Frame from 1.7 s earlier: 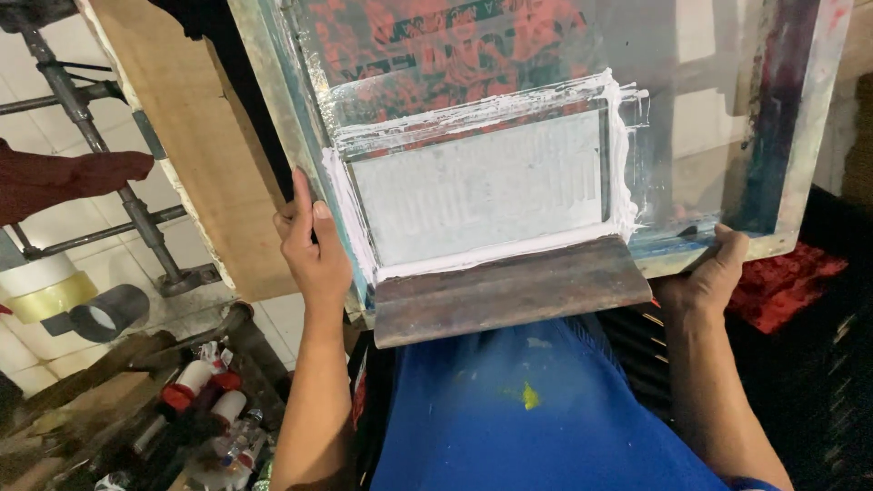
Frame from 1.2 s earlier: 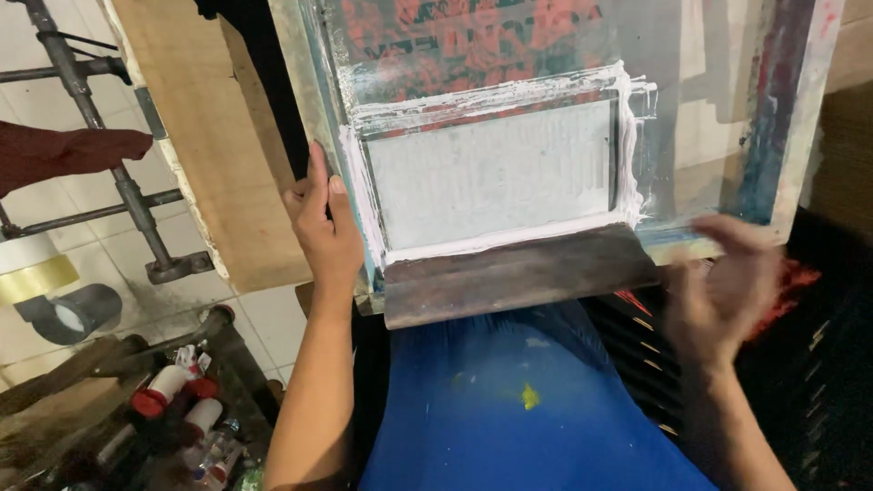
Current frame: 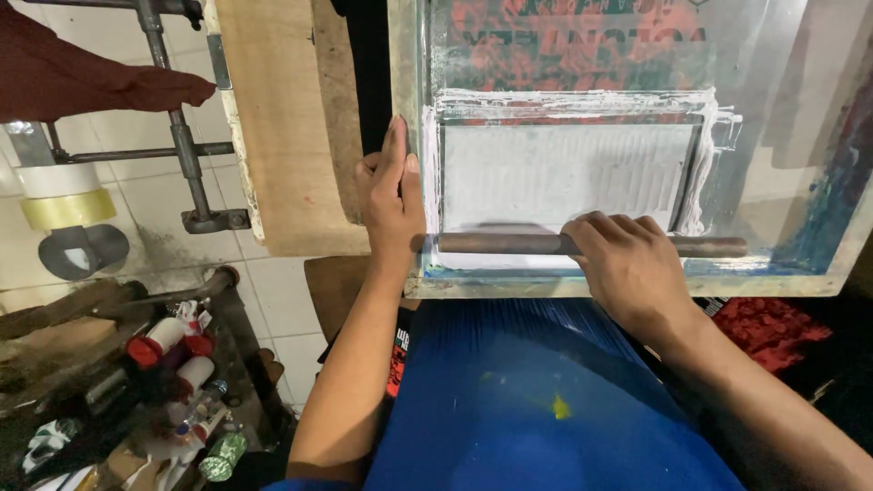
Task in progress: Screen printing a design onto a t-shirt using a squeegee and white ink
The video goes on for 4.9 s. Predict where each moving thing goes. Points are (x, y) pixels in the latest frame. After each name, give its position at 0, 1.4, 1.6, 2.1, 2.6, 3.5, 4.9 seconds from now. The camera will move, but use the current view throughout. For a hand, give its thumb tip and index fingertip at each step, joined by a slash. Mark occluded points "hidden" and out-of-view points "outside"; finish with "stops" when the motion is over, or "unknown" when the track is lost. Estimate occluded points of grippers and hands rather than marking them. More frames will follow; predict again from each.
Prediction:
screen printing frame: (634, 116) (603, 113) (616, 115) (605, 114) (630, 121) (860, 176) outside
wooden squeegee: (591, 245) (582, 207) (587, 248) (592, 191) (574, 276) (763, 379) outside
left hand: (410, 162)/(397, 125) (409, 160)/(394, 121) (407, 162)/(394, 123) (400, 167)/(394, 124) (406, 157)/(398, 121) (582, 209)/(565, 153) outside
right hand: (575, 254)/(573, 241) (580, 203)/(564, 201) (574, 244)/(565, 245) (594, 191)/(570, 179) (563, 284)/(557, 266) unknown

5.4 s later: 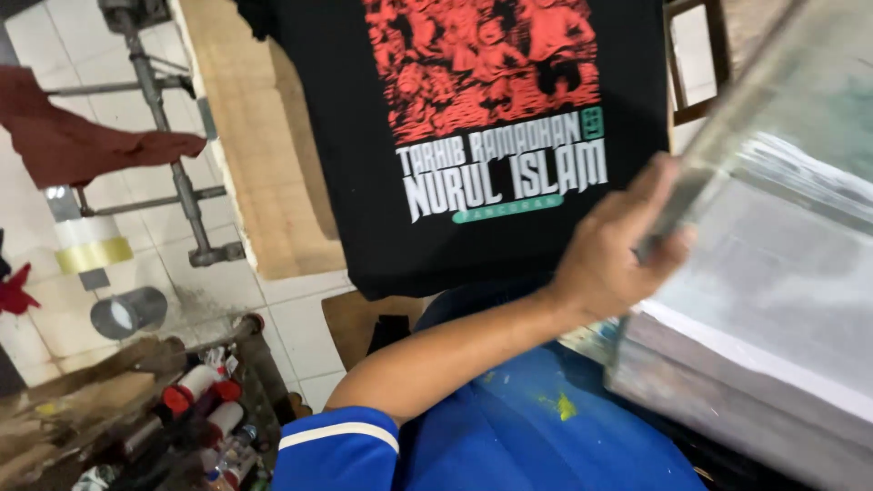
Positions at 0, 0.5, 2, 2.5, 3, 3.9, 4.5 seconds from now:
screen printing frame: (777, 232) (582, 108) (539, 126) (543, 125) (544, 123) (558, 118) (559, 121)
wooden squeegee: (750, 416) (548, 282) (521, 278) (523, 277) (526, 278) (531, 271) (530, 271)
left hand: (687, 237)/(671, 163) (373, 197)/(355, 169) (361, 209)/(342, 184) (363, 210)/(344, 184) (364, 205)/(344, 181) (365, 194)/(342, 173) (365, 193)/(344, 170)

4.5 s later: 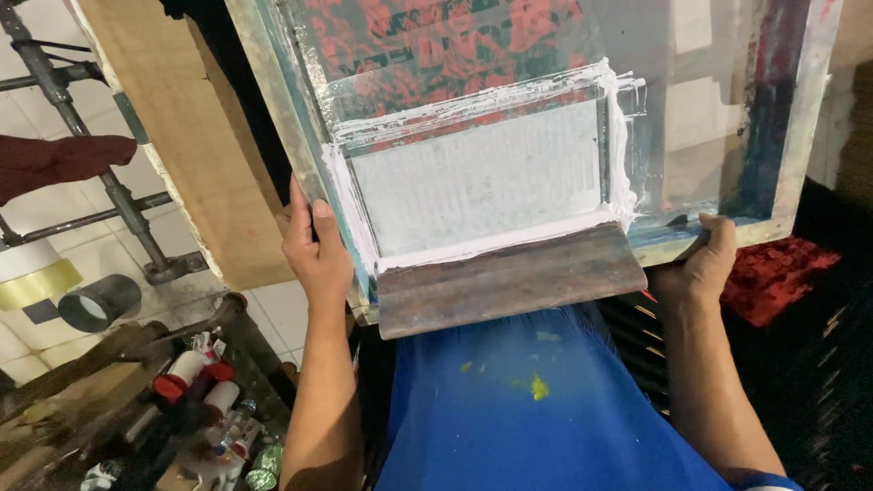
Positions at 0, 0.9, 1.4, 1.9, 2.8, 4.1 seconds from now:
screen printing frame: (539, 109) (516, 110) (528, 112) (533, 109) (531, 108) (494, 133)
wooden squeegee: (509, 281) (507, 284) (509, 282) (508, 281) (508, 281) (504, 229)
right hand: (698, 218)/(693, 207) (695, 218)/(688, 197) (704, 213)/(699, 201) (703, 210)/(697, 205) (700, 212)/(696, 211) (488, 242)/(486, 226)

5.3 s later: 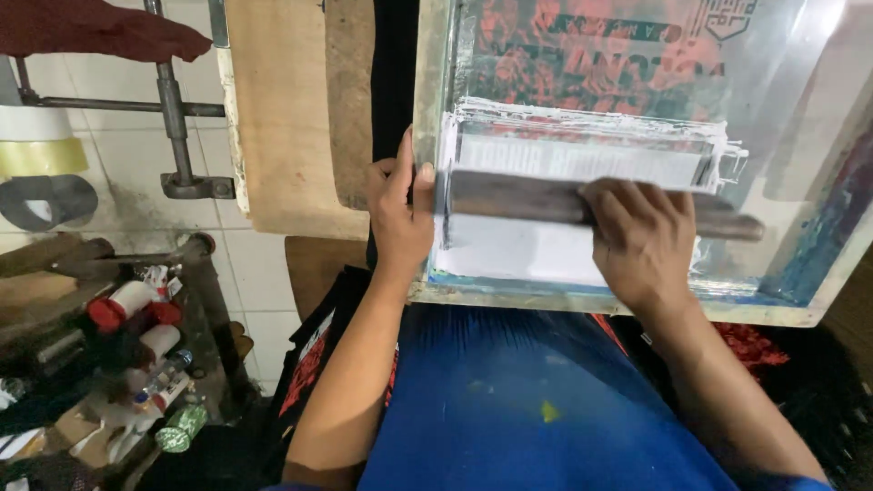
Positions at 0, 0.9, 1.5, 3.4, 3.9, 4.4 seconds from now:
screen printing frame: (641, 130) (641, 138) (667, 133) outside (787, 332) (654, 165)
wooden squeegee: (603, 206) (591, 258) (579, 303) outside (712, 490) (571, 311)
left hand: (421, 172)/(403, 130) (420, 172)/(401, 132) (419, 175)/(402, 136) (807, 476)/(851, 376) (646, 290)/(657, 222) (426, 187)/(409, 151)
right hand: (600, 203)/(587, 201) (589, 254)/(571, 247) (579, 326)/(581, 292) unknown

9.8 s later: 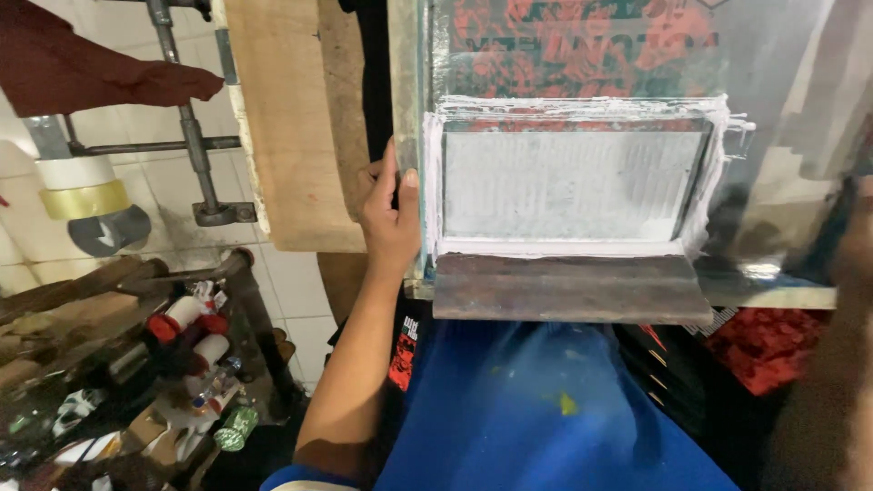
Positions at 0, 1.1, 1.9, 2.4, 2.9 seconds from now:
screen printing frame: (634, 123) (628, 110) (608, 115) (625, 107) (623, 136)
wooden squeegee: (570, 288) (603, 134) (588, 195) (607, 125) (579, 271)
right hand: (861, 192)/(840, 190) (593, 157)/(588, 133) (579, 201)/(567, 192) (598, 121)/(584, 121) (570, 267)/(550, 259)

